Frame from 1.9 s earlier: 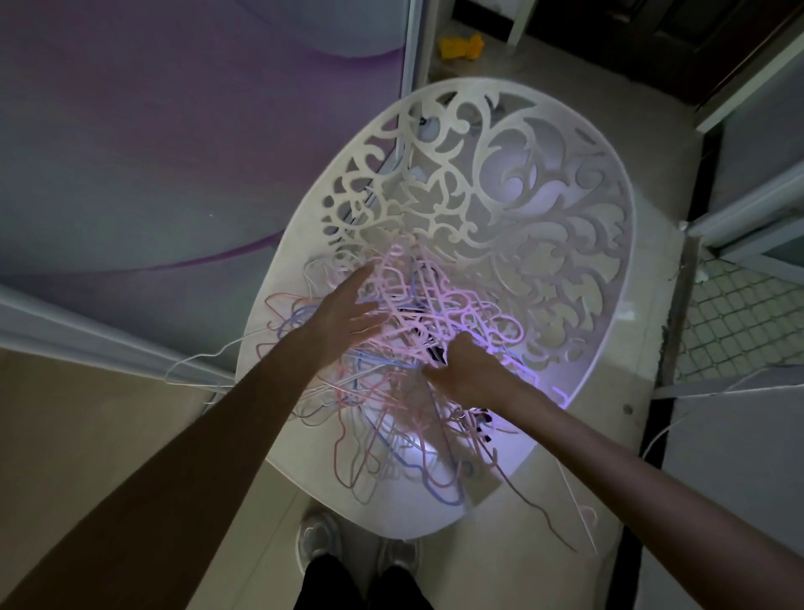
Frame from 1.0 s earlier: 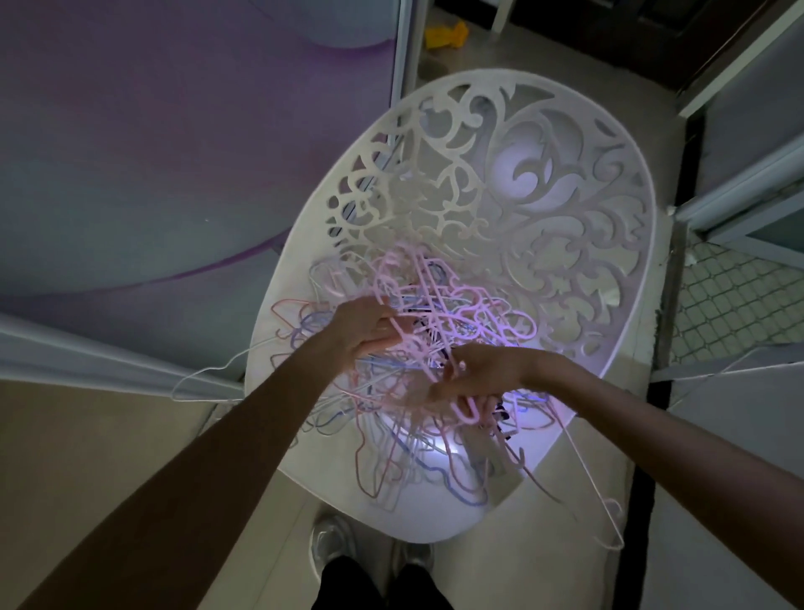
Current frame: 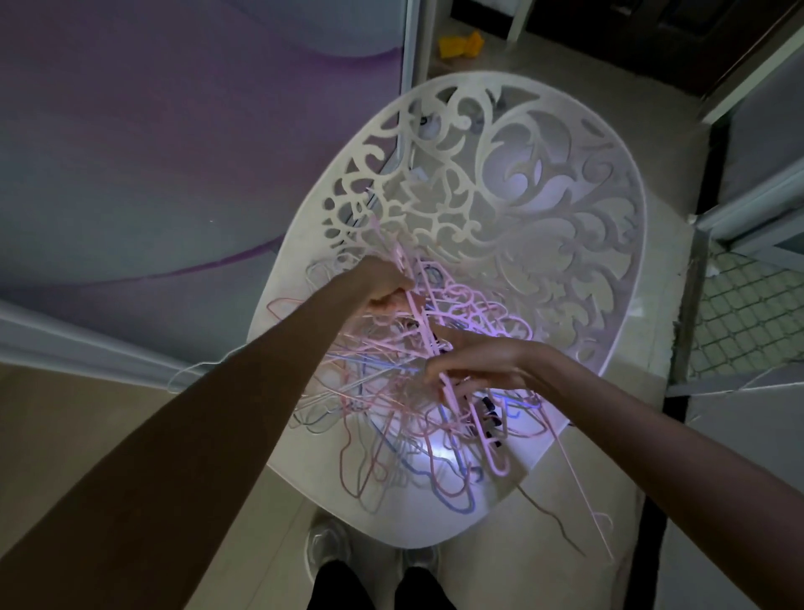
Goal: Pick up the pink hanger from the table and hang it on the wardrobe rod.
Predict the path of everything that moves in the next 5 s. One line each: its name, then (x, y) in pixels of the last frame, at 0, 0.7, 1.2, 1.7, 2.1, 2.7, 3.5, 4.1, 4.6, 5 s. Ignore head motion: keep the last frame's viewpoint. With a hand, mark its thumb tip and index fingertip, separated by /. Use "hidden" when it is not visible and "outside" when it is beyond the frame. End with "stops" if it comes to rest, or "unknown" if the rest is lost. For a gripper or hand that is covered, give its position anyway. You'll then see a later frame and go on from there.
pink plastic hanger: (412, 314) (290, 338) (234, 366) (188, 409) hidden hidden hidden hidden hidden hidden
pink plastic hanger: (471, 330) (491, 333) (496, 333) (575, 261) outside hidden hidden hidden hidden hidden
left hand: (411, 287)/(404, 291) (285, 293)/(320, 283) (218, 335)/(242, 312) (193, 351)/(225, 336) unknown
right hand: (425, 386)/(416, 353) (463, 346)/(484, 333) (467, 371)/(486, 319) (580, 311)/(555, 200) outside unknown

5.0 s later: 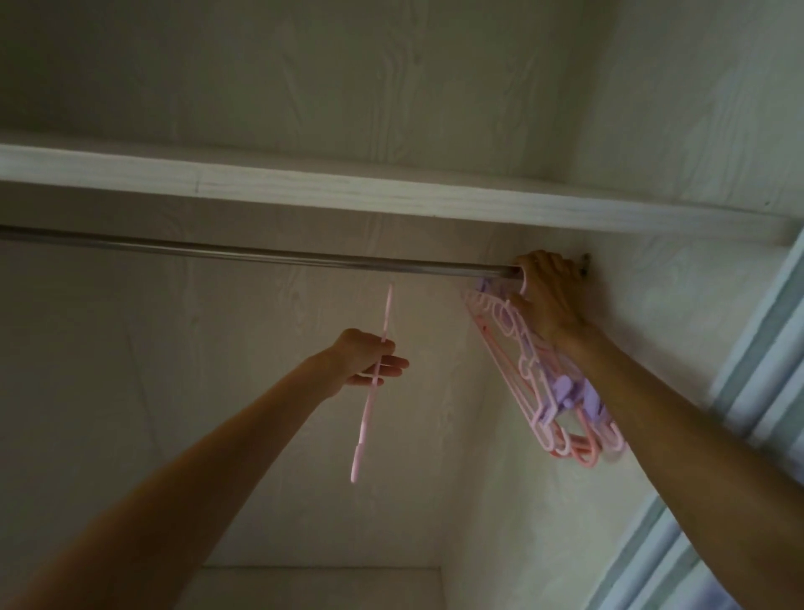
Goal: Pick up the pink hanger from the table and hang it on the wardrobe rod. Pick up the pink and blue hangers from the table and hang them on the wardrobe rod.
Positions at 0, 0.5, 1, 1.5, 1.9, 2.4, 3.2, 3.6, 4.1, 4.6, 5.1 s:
pink plastic hanger: (373, 384) (388, 398) (431, 425) (470, 387) (483, 360) (487, 363) (518, 366) (515, 363) (522, 352) (522, 352) hidden
pink plastic hanger: (518, 358) (523, 360) (533, 369) (533, 369) (533, 369) (533, 369) (533, 369) (533, 369) (533, 369) (533, 369) hidden
left hand: (396, 345)/(397, 350) (403, 358)/(412, 362) (446, 390)/(452, 387) (406, 294)/(413, 257) (385, 306)/(395, 248) (391, 321)/(395, 249) (391, 324)/(396, 251) (392, 329)/(395, 263) (379, 554)/(393, 523) outside outside
right hand: (513, 298)/(523, 276) (504, 292)/(519, 274) (439, 342)/(440, 354) (486, 306)/(477, 323) (482, 280)/(485, 293) (471, 290)/(476, 251) (519, 299)/(529, 262) (498, 314)/(506, 282) (475, 592)/(469, 585) outside outside

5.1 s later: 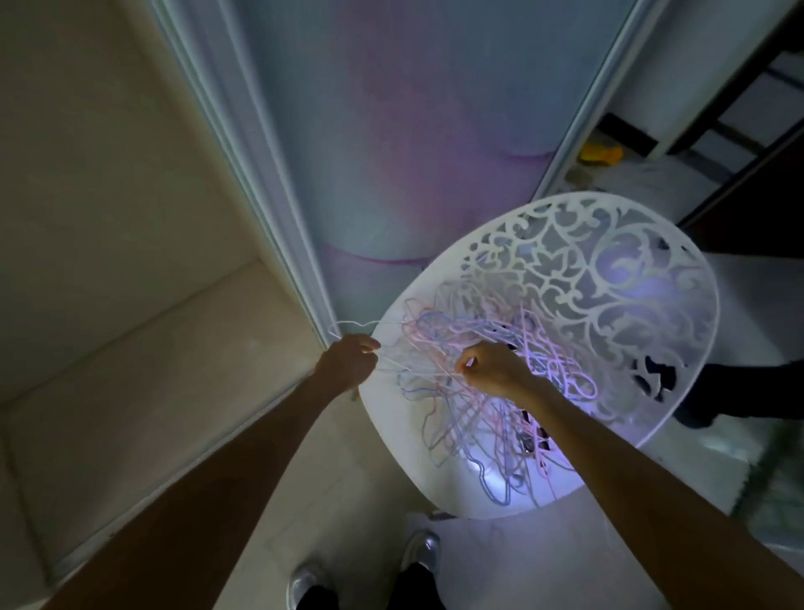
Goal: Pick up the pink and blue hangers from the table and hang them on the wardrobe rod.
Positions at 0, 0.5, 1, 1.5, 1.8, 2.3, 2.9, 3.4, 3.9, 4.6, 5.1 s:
pink plastic hanger: hidden (486, 343) (486, 343) (486, 343) (486, 343) (483, 338) (448, 313) (417, 318) (405, 336) (405, 315) (432, 327)
blue wire hanger: hidden (465, 350) (465, 350) (462, 370) (465, 365) (465, 365) (465, 365) (465, 365) (465, 365) (465, 365) (482, 353)
tangled bunch of wire hangers: (490, 384) (490, 384) (490, 384) (490, 384) (490, 384) (490, 384) (490, 384) (493, 375) (489, 375) (495, 371) (506, 376)
left hand: (369, 354)/(377, 344) (415, 344)/(393, 340) (405, 358)/(402, 358) (407, 360)/(407, 348) (396, 364)/(412, 344) (410, 327)/(409, 317) (421, 313)/(427, 319) (381, 309)/(386, 335) (398, 349)/(382, 358) (383, 331)/(386, 342) (444, 321)/(441, 337)
right hand: (463, 366)/(453, 370) (445, 377)/(457, 356) (462, 372)/(492, 359) (505, 378)/(546, 366) (521, 386)/(525, 372) (517, 385)/(519, 352) (527, 341)/(527, 313) (462, 404)/(465, 391) (462, 377)/(463, 367) (478, 375)/(474, 375) (473, 362)/(483, 385)

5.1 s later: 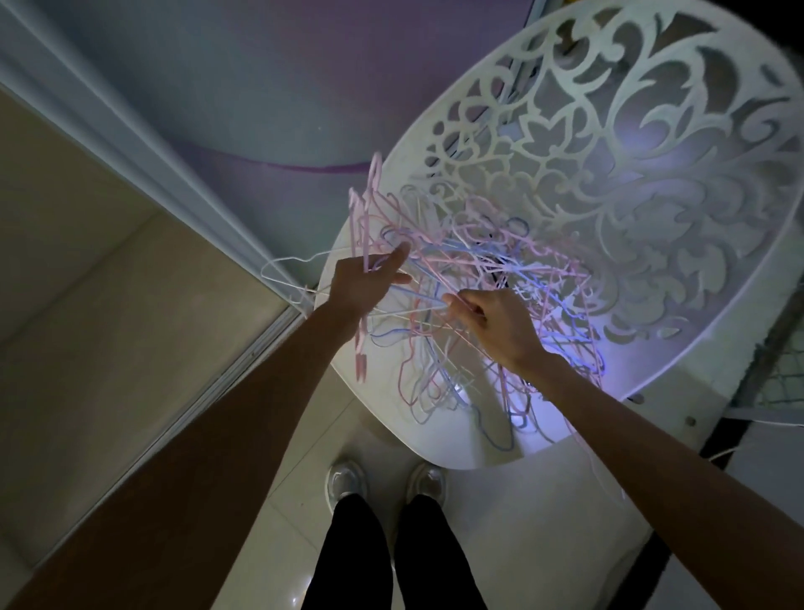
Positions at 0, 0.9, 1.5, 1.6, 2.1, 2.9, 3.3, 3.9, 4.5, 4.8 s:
pink plastic hanger: (366, 258) (299, 322) (265, 342) (242, 340) (244, 305) (200, 318) (204, 335) (241, 351) (288, 321) (296, 304)
blue wire hanger: (459, 283) (405, 316) (383, 325) (364, 323) (369, 279) (336, 313) (329, 313) (370, 324) (409, 295) (423, 286)
tangled bunch of wire hangers: (496, 302) (482, 305) (472, 299) (466, 296) (469, 303) (463, 308) (467, 301) (466, 310) (489, 301) (487, 297)
left hand: (402, 242)/(402, 264) (323, 303)/(343, 303) (288, 318)/(304, 326) (266, 311)/(282, 320) (266, 272)/(290, 283) (221, 293)/(246, 302) (212, 306)/(241, 312) (255, 330)/(278, 331) (305, 296)/(326, 307) (313, 283)/(326, 299)
right hand: (449, 293)/(468, 321) (443, 287)/(435, 273) (449, 239)/(448, 219) (463, 238)/(462, 224) (465, 265)/(459, 256) (446, 260)/(450, 246) (435, 357)/(479, 307) (464, 411)/(473, 318) (509, 274)/(502, 270) (525, 239)/(518, 233)

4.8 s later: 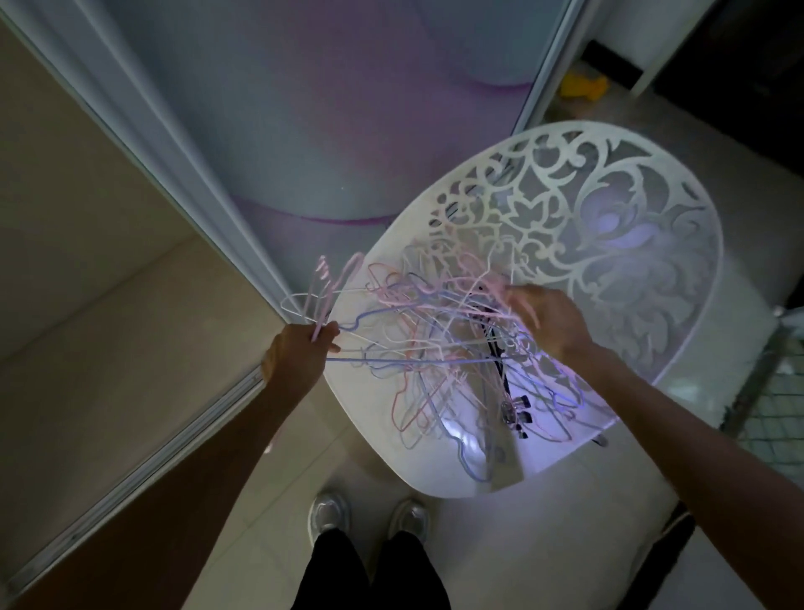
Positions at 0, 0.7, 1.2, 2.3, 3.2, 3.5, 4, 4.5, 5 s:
pink plastic hanger: (314, 333) (321, 338) (359, 329) (399, 286) (394, 241) (416, 262) (394, 273) (381, 282) (357, 306)
blue wire hanger: (421, 327) (436, 372) (436, 372) (436, 372) (436, 372) (436, 372) (436, 372) (413, 410) (423, 414)
tangled bunch of wire hangers: (471, 340) (464, 340) (474, 350) (467, 356) (453, 345) (467, 341) (460, 348) (465, 355) (465, 355)
left hand: (332, 317)/(340, 331) (338, 326)/(334, 335) (405, 312)/(379, 333) (426, 316)/(424, 311) (392, 248)/(405, 257) (423, 250)/(428, 260) (402, 263)/(409, 276) (385, 273)/(393, 286) (365, 298)/(367, 308)
right hand: (505, 296)/(500, 290) (501, 309)/(496, 301) (440, 381)/(433, 376) (514, 382)/(511, 379) (554, 331)/(547, 327) (569, 317)/(557, 305) (569, 358)/(578, 346) (410, 460)/(427, 420) (427, 435)/(429, 427)

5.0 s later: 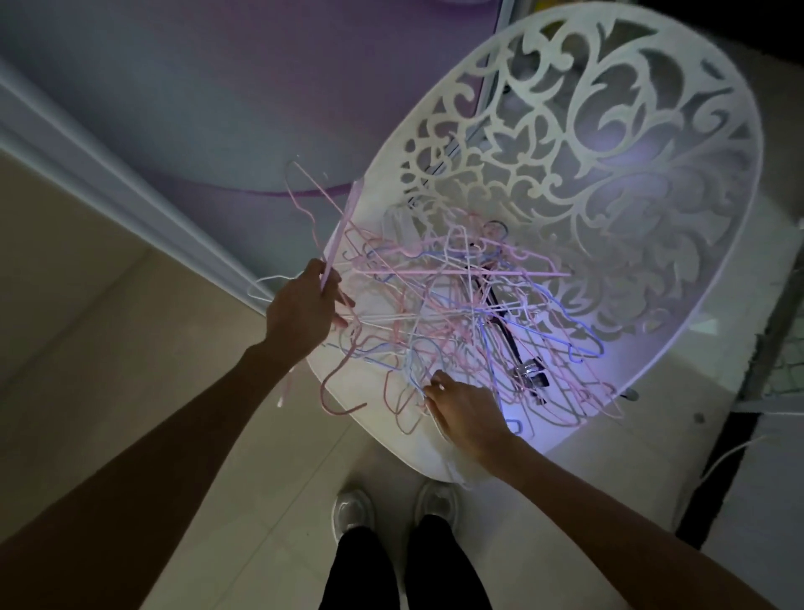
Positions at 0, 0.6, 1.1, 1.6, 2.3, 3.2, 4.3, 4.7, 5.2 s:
pink plastic hanger: (324, 283) (298, 309) (260, 357) (188, 428) (119, 391) outside hidden hidden hidden
blue wire hanger: (421, 396) (341, 486) (302, 542) (269, 604) outside hidden hidden hidden hidden
left hand: (332, 273)/(337, 283) (310, 307)/(312, 325) (269, 342)/(293, 354) (194, 390)/(233, 391) (145, 345)/(181, 363) outside unknown
right hand: (432, 418)/(433, 408) (385, 451)/(383, 441) (356, 464)/(345, 451) (329, 472)/(336, 464) (464, 383)/(455, 425) outside unknown

